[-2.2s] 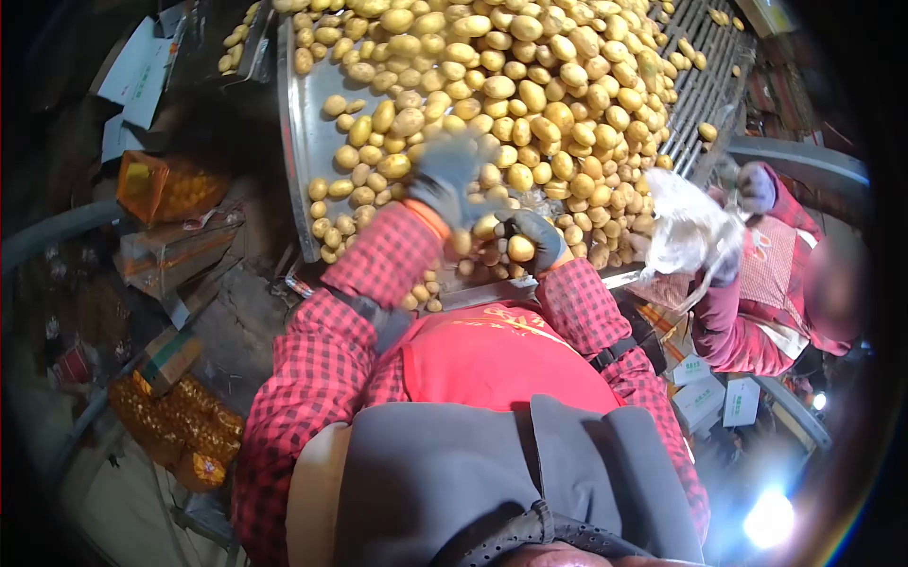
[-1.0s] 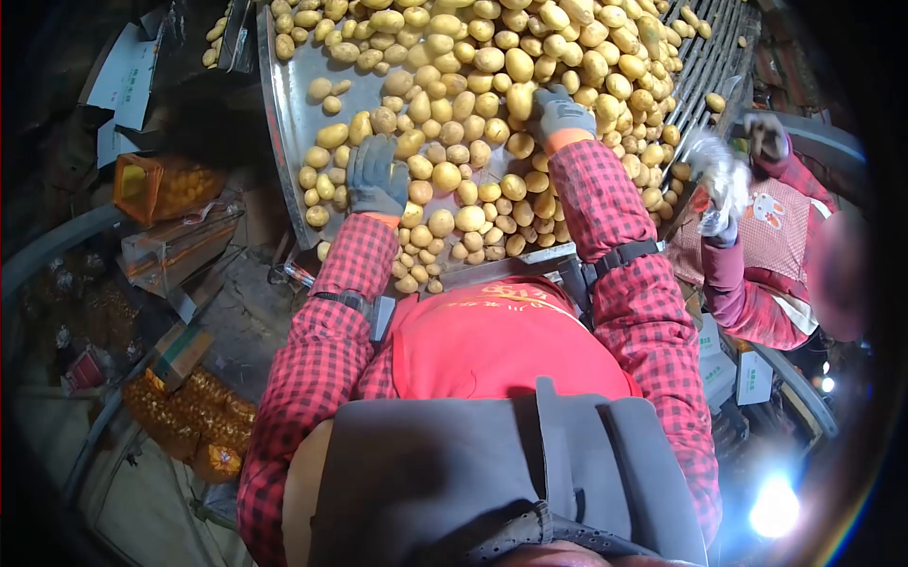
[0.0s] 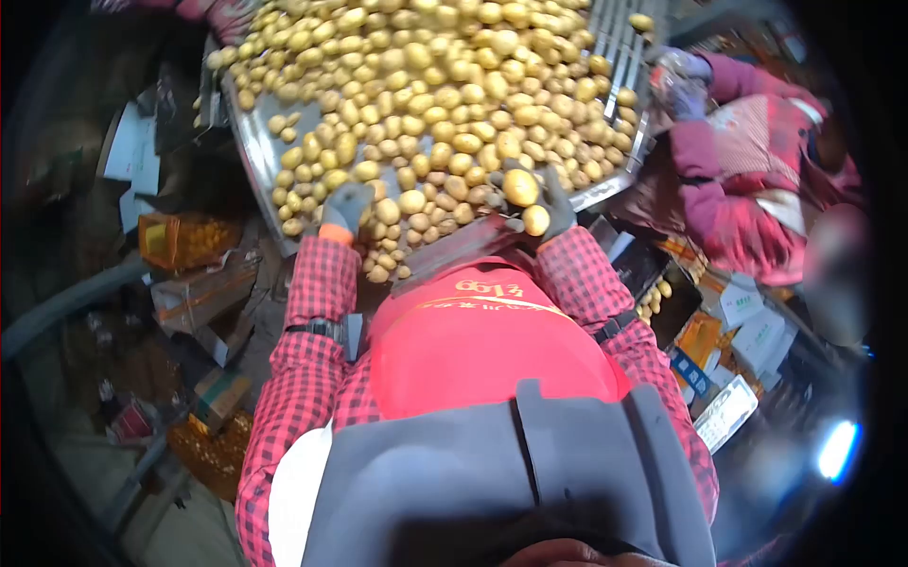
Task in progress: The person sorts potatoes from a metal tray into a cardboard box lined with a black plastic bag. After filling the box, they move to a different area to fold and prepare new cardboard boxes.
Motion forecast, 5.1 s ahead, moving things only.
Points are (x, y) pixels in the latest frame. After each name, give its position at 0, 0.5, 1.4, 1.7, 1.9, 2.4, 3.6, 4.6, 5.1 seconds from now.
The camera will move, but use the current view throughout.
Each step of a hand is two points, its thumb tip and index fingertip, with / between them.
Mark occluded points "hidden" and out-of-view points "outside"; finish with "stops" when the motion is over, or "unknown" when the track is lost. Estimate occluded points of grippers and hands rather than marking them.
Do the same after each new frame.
handful of yellow potatoes: (526, 200) (617, 263) (656, 294) hidden hidden hidden hidden hidden hidden
handful of yellow potatoes: hidden hidden hidden hidden hidden hidden hidden (432, 205) (455, 207)
left hand: (365, 200)/(367, 196) (610, 269)/(625, 236) (501, 245)/(494, 223) (412, 231)/(378, 199) (374, 190)/(344, 174) (408, 231)/(392, 200) (334, 166)/(321, 150) (411, 198)/(401, 177) (388, 174)/(380, 167)
right hand: (545, 166)/(500, 162) (639, 244)/(617, 232) (676, 306)/(660, 295) (656, 252)/(649, 249) (607, 196)/(592, 199) (476, 187)/(471, 148) (451, 171)/(453, 153) (431, 176)/(420, 184) (440, 195)/(430, 172)

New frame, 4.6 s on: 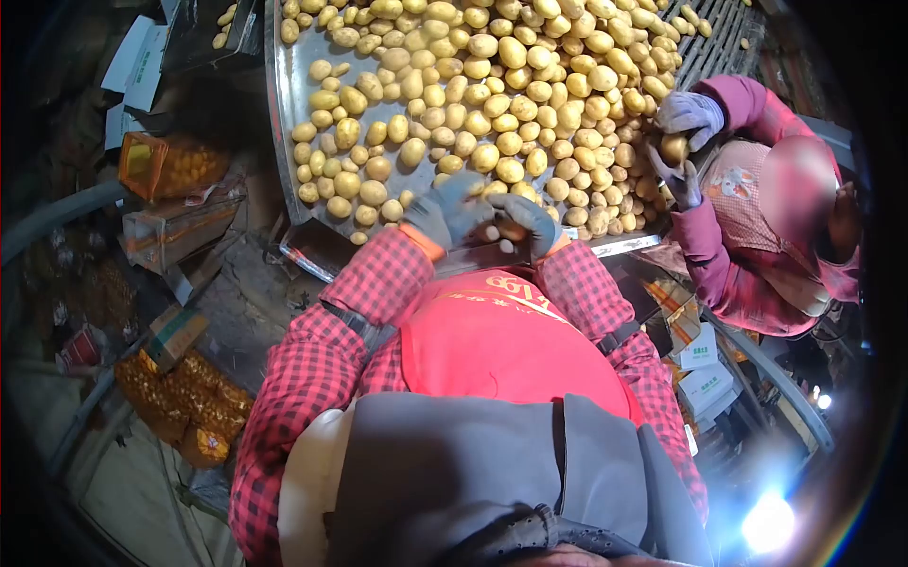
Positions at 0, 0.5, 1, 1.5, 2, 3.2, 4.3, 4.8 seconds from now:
handful of yellow potatoes: (504, 228) (521, 235) (523, 234) (497, 208) (529, 204) (620, 357) (658, 394) (613, 365)
left hand: (486, 215)/(479, 185) (459, 173)/(448, 159) (438, 214)/(439, 191) (490, 222)/(479, 182) (443, 145)/(428, 109) (553, 257)/(572, 226) stops
right hand: (517, 202)/(494, 199) (513, 220)/(504, 187) (523, 203)/(508, 198) (487, 222)/(477, 202) (534, 204)/(513, 177) (638, 353)/(625, 347) (662, 403)/(660, 388) (634, 357)/(634, 353)

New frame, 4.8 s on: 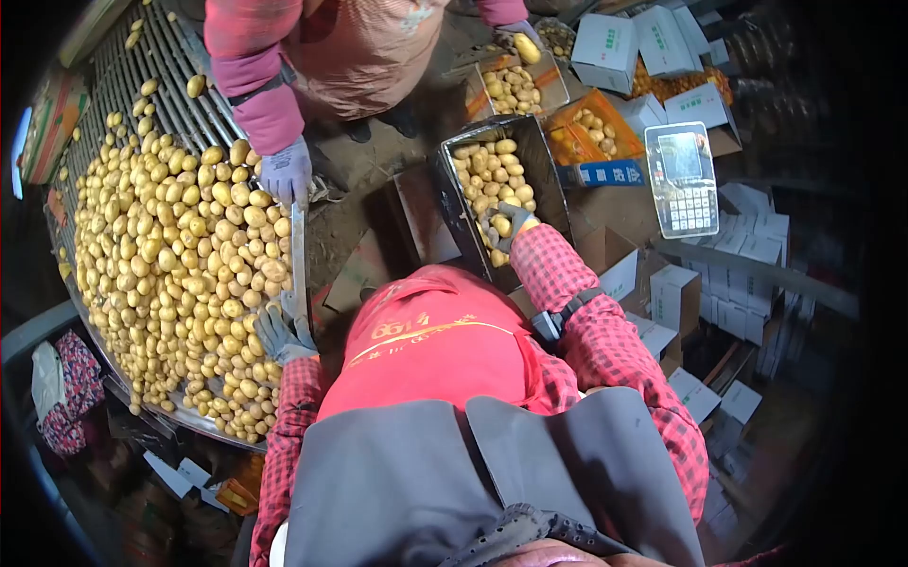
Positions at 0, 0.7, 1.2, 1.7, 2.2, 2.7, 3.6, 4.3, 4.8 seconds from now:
handful of yellow potatoes: hidden hidden hidden hidden hidden hidden (259, 353) (293, 337) (339, 330)
left hand: (301, 319)/(272, 306) (293, 319)/(269, 310) (285, 350)/(254, 357) (283, 369)/(254, 379) (282, 375)/(263, 386) (283, 400)/(265, 401) (254, 407)/(234, 408) (238, 390)/(227, 386) (336, 329)/(310, 299)
right hand: (503, 195)/(496, 196) (451, 217)/(438, 231) (391, 226)/(399, 230) (468, 224)/(464, 227) (469, 234)/(470, 241) (345, 246)/(350, 254) (239, 353)/(245, 358) (280, 350)/(267, 345) (317, 288)/(298, 324)

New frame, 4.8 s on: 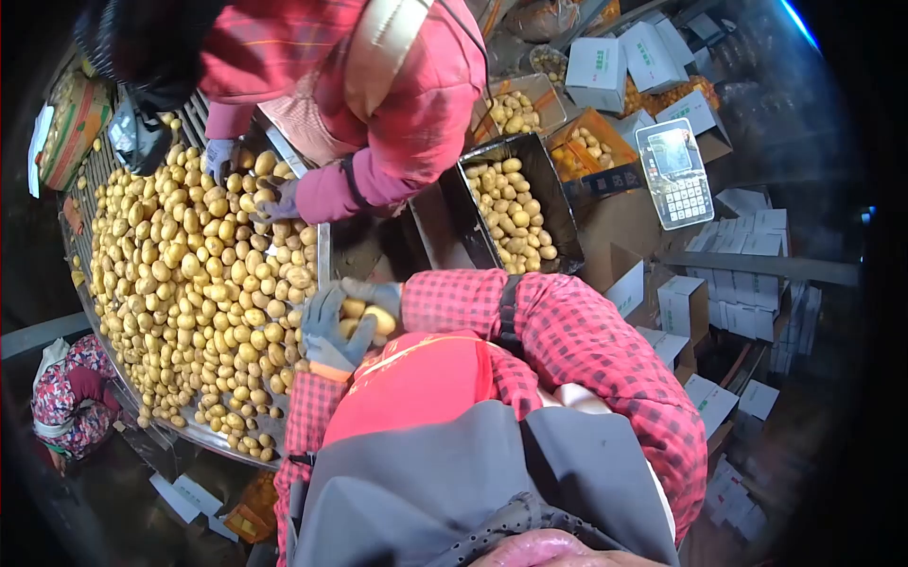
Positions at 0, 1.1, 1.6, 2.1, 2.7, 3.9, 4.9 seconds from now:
handful of yellow potatoes: (367, 319) (538, 270) (566, 258) hidden hidden hidden hidden
handful of yellow potatoes: hidden hidden hidden hidden hidden (538, 226) (310, 324)
left hand: (364, 318)/(340, 288) (338, 314)/(311, 283) (340, 312)/(311, 282) (332, 320)/(309, 308) (282, 391)/(263, 397) (274, 336)/(257, 330) (254, 364)/(237, 361)
right hand: (347, 278)/(327, 314) (540, 239)/(527, 256) (578, 239)/(567, 246) (519, 222)/(510, 225) (330, 291)/(337, 289) (515, 206)/(510, 209) (294, 313)/(289, 312)

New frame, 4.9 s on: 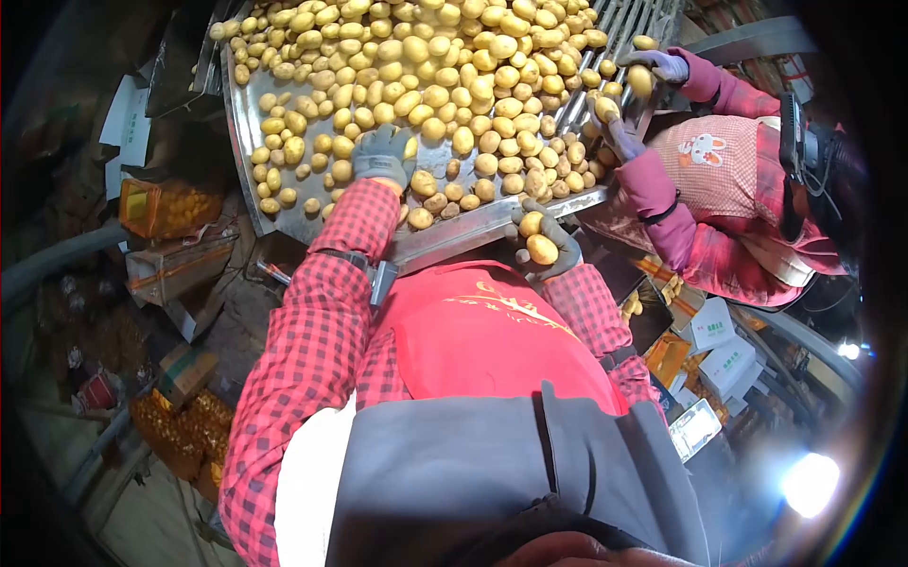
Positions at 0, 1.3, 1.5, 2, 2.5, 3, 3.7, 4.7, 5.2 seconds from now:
handful of yellow potatoes: hidden hidden (548, 230) (563, 256) (562, 234) (605, 277) hidden hidden hidden
handful of yellow potatoes: hidden hidden hidden hidden hidden hidden hidden (561, 195) (637, 296)
left hand: (413, 160)/(404, 135) (468, 167)/(455, 147) (512, 173)/(509, 141) (464, 154)/(456, 134) (435, 183)/(429, 155) (391, 114)/(381, 88) (430, 125)/(417, 112) (572, 214)/(571, 196) (377, 194)/(350, 176)
right hand: (548, 221)/(530, 203) (614, 263)/(602, 253) (551, 218)/(546, 198) (562, 232)/(548, 209) (574, 213)/(543, 207) (626, 263)/(598, 253) (612, 249)/(603, 240) (575, 174)/(532, 172) (634, 270)/(625, 266)

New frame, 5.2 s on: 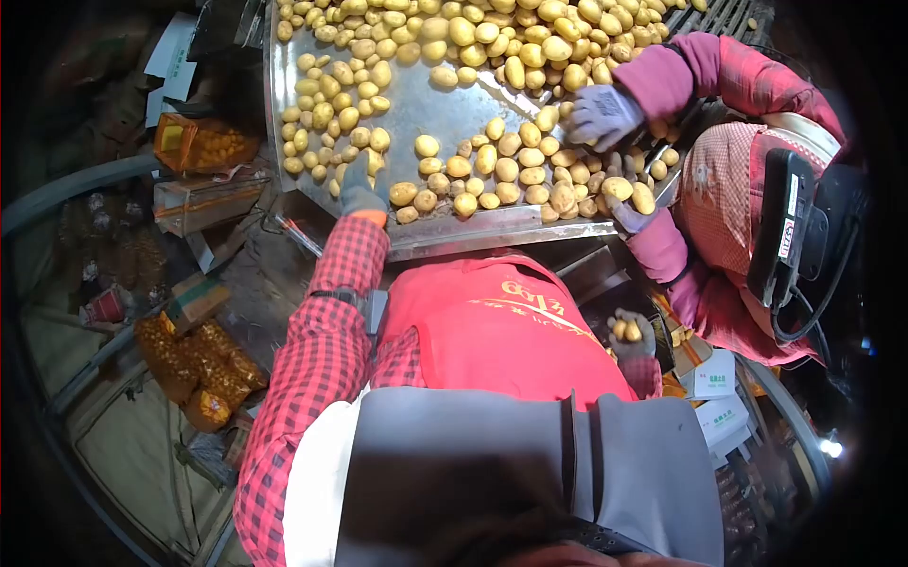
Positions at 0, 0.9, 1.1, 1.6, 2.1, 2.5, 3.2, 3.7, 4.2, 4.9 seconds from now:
left hand: (388, 175)/(366, 153) (409, 205)/(405, 172) (415, 190)/(404, 163) (528, 273)/(537, 254) (452, 189)/(458, 179) (447, 133)/(450, 128) (570, 264)/(584, 236) (518, 194)/(518, 167) (397, 207)/(381, 186) (428, 195)/(418, 179)
right hand: (630, 305)/(623, 297) (519, 239)/(511, 227) (499, 237)/(487, 224) (604, 303)/(582, 278) (610, 295)/(606, 286) (603, 333)/(606, 321) (605, 260)/(595, 256) (596, 270)/(586, 265) (583, 224)/(578, 220) (563, 248)/(564, 240)

